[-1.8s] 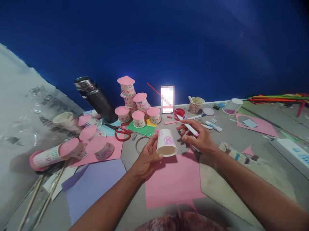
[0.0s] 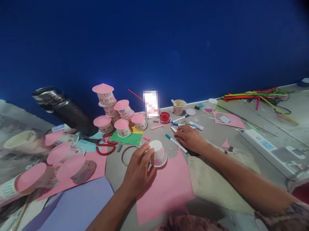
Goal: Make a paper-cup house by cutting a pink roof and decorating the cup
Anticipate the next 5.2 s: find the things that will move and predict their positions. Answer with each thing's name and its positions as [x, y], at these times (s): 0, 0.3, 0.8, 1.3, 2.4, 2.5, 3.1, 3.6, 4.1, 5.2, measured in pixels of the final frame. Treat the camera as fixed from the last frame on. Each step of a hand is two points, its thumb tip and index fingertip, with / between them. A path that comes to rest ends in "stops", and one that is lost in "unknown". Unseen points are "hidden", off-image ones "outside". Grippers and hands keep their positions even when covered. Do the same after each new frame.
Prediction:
white paper cup with drawn door and windows: [157, 154] [155, 151] [154, 156] [156, 157] [153, 146] [153, 143] [160, 150] [163, 158] stops
white marker with pink end: [177, 132] [176, 139] stops
white marker with green end: [177, 144] [174, 141] [174, 141] [184, 164] [189, 140] [188, 140] [193, 147] [186, 164] [185, 165] [188, 164]
green marker cap: [168, 136] [168, 137] [164, 136] [164, 171] hidden hidden hidden hidden hidden hidden
left hand: [152, 162]/[154, 148] [149, 159]/[154, 147] [154, 162]/[150, 146] [165, 171]/[161, 169] [154, 162]/[152, 140] [153, 157]/[148, 136] [158, 160]/[155, 140] [159, 169]/[162, 146] stops
right hand: [177, 137]/[175, 138] [176, 144]/[180, 144] [176, 143]/[177, 144] [182, 170]/[178, 163] [180, 138]/[178, 142] [180, 138]/[178, 143] [183, 146]/[183, 148] [179, 166]/[177, 167] [177, 169]/[176, 170] [181, 167]/[179, 168]

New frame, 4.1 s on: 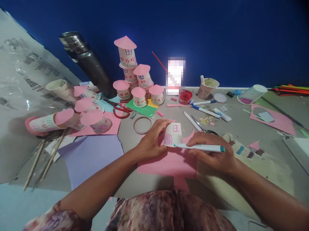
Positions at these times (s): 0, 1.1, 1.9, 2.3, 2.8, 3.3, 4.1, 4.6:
white paper cup with drawn door and windows: [173, 135] [174, 135] [174, 133] [174, 131] [173, 130] [172, 129] [177, 140] [173, 132]
white marker with green end: [200, 147] [205, 146] [210, 146] [213, 144] [216, 146] [219, 144] [191, 134] [203, 143]
left hand: [166, 145]/[175, 122] [167, 146]/[175, 123] [172, 146]/[172, 122] [174, 147]/[172, 121] [174, 145]/[169, 120] [174, 145]/[168, 120] [173, 155]/[178, 125] [170, 147]/[171, 121]
right hand: [187, 149]/[186, 149] [193, 148]/[191, 148] [196, 146]/[196, 147] [199, 144]/[199, 145] [203, 143]/[201, 145] [204, 144]/[202, 146] [180, 155]/[181, 126] [204, 151]/[194, 146]

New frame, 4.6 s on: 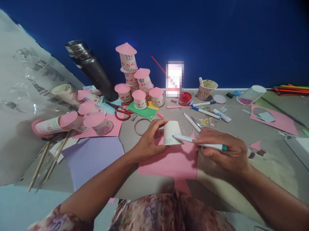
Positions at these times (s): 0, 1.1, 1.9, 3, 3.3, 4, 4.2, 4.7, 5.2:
white paper cup with drawn door and windows: [172, 133] [172, 133] [172, 131] [170, 128] [172, 131] [179, 140] [175, 134] stops
white marker with green end: [200, 142] [204, 142] [208, 139] [212, 138] [208, 124] [193, 126] [216, 135] [206, 142] [210, 142]
left hand: [170, 148]/[171, 122] [171, 147]/[170, 123] [172, 146]/[167, 121] [172, 144]/[165, 119] [174, 148]/[167, 121] [175, 158]/[177, 125] [174, 151]/[172, 123] stops
right hand: [202, 150]/[192, 145] [196, 144]/[196, 144] [200, 141]/[200, 142] [204, 138]/[205, 140] [198, 132]/[198, 121] [184, 155]/[186, 122] [207, 138]/[202, 132] [204, 147]/[197, 144] [206, 147]/[199, 143]

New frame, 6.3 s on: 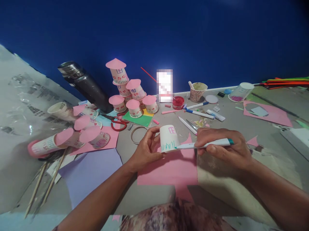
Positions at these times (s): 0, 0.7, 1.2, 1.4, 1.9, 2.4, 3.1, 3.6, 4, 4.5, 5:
white paper cup with drawn door and windows: [169, 138] [169, 137] [168, 137] [169, 137] [169, 138] [161, 138] [165, 134] [171, 144] stops
white marker with green end: [205, 144] [206, 139] [206, 136] [209, 137] [210, 137] [211, 117] [209, 115] [208, 116] [205, 117] [196, 122] [193, 124]
pink marker cap: [156, 122] [156, 122] [156, 122] [156, 122] [156, 122] [156, 122] [156, 122] [156, 122] [159, 120] [163, 116] [170, 119]
left hand: [168, 157]/[162, 131] [168, 155]/[162, 128] [168, 154]/[162, 128] [168, 155]/[162, 127] [169, 156]/[163, 128] [161, 151]/[163, 128] [158, 140]/[161, 128] [175, 163]/[171, 137] [154, 124]/[160, 126] [166, 117]/[166, 115] [171, 120]/[168, 120]
right hand: [204, 149]/[195, 147] [206, 142]/[197, 141] [207, 138]/[198, 139] [210, 136]/[200, 139] [215, 135]/[203, 139] [216, 112]/[206, 115] [210, 112]/[203, 113] [209, 112]/[203, 115] [208, 112]/[201, 115] [197, 121]/[192, 120] [195, 124]/[189, 123]

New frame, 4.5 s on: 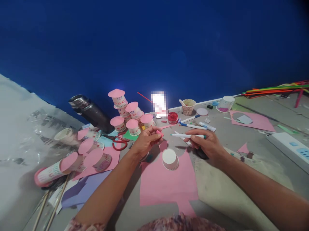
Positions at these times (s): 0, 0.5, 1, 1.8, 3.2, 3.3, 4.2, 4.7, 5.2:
white paper cup with drawn door and windows: [170, 159] [170, 159] [170, 159] [170, 159] [170, 159] [170, 159] [170, 159] [171, 159] [167, 150]
white marker with green end: [189, 136] [187, 139] [186, 139] [191, 135] [185, 145] [185, 144] [181, 137] [177, 142] [178, 142]
green marker cap: hidden hidden hidden [151, 158] [167, 146] [167, 145] [173, 132] [170, 136] [169, 135]
pink marker cap: [160, 133] [166, 136] [167, 138] [157, 137] hidden hidden [149, 136] stops
left hand: [163, 134]/[163, 132] [167, 137]/[165, 137] [169, 138]/[166, 139] [158, 137]/[156, 135] [166, 147]/[167, 145] [166, 146]/[168, 145] [117, 84]/[129, 96] [169, 174]/[174, 159] [162, 158]/[164, 139]
right hand: [189, 136]/[185, 135] [187, 139]/[183, 138] [186, 140]/[182, 139] [190, 133]/[186, 134] [185, 145]/[180, 144] [185, 144]/[179, 143] [184, 140]/[178, 135] [182, 144]/[178, 141] [192, 131]/[188, 130]

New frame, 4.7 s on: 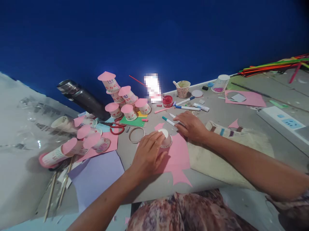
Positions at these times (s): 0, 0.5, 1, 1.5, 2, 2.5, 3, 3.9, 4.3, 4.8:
white paper cup with drawn door and windows: [165, 138] [162, 131] [157, 129] [158, 130] [158, 130] [157, 130] [155, 129] [158, 131] stops
thin red paintbrush: [145, 86] [145, 86] [145, 86] [145, 86] [145, 86] [145, 86] [145, 86] [145, 86] [145, 87] [179, 80]
left hand: [163, 150]/[167, 137] [157, 138]/[158, 120] [155, 136]/[148, 121] [156, 137]/[150, 122] [156, 136]/[150, 122] [157, 135]/[150, 122] [159, 134]/[148, 121] [154, 138]/[153, 123] [153, 139]/[152, 123] [152, 141]/[150, 123]
right hand: [175, 125]/[172, 122] [185, 111]/[182, 111] [209, 92]/[207, 93] [207, 90]/[206, 95] [184, 104]/[183, 106] [200, 100]/[197, 101] [194, 105]/[192, 106] [187, 105]/[185, 107] [152, 95]/[155, 92] [170, 91]/[171, 95]

